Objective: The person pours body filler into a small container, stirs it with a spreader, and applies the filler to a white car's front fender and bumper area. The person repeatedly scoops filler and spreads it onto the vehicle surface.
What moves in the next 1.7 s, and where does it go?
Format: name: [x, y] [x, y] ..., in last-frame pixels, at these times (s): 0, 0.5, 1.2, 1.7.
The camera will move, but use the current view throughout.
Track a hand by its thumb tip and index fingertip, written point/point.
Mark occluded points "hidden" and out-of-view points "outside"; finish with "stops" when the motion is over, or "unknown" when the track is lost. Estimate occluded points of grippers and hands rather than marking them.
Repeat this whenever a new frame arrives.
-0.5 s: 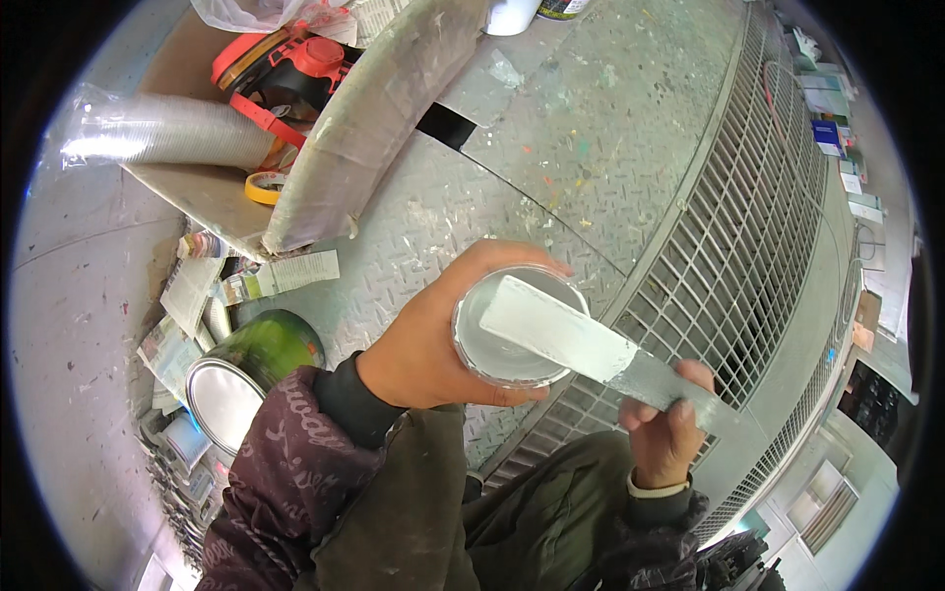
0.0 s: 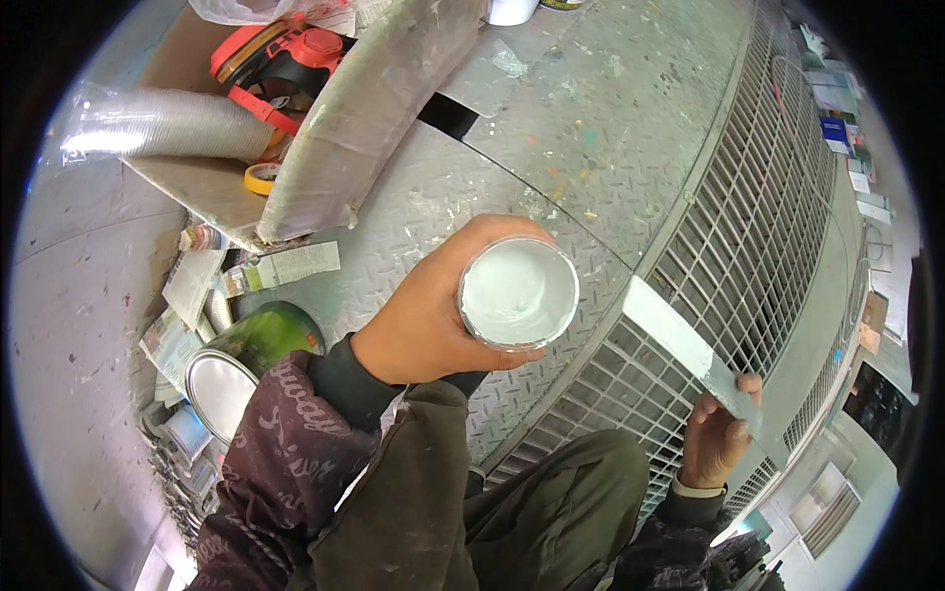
small clear cup of white filler: [518, 294] [552, 325] [542, 318] [552, 336]
flat metal spreader with white coating: [698, 358] [617, 342] [705, 361] [633, 367]
left hand: [530, 355]/[543, 241] [561, 383]/[579, 276] [550, 376]/[571, 271] [558, 399]/[594, 284]
right hand: [753, 423]/[740, 381] [680, 332]/[667, 340] [756, 391]/[736, 380] [686, 388]/[683, 372]

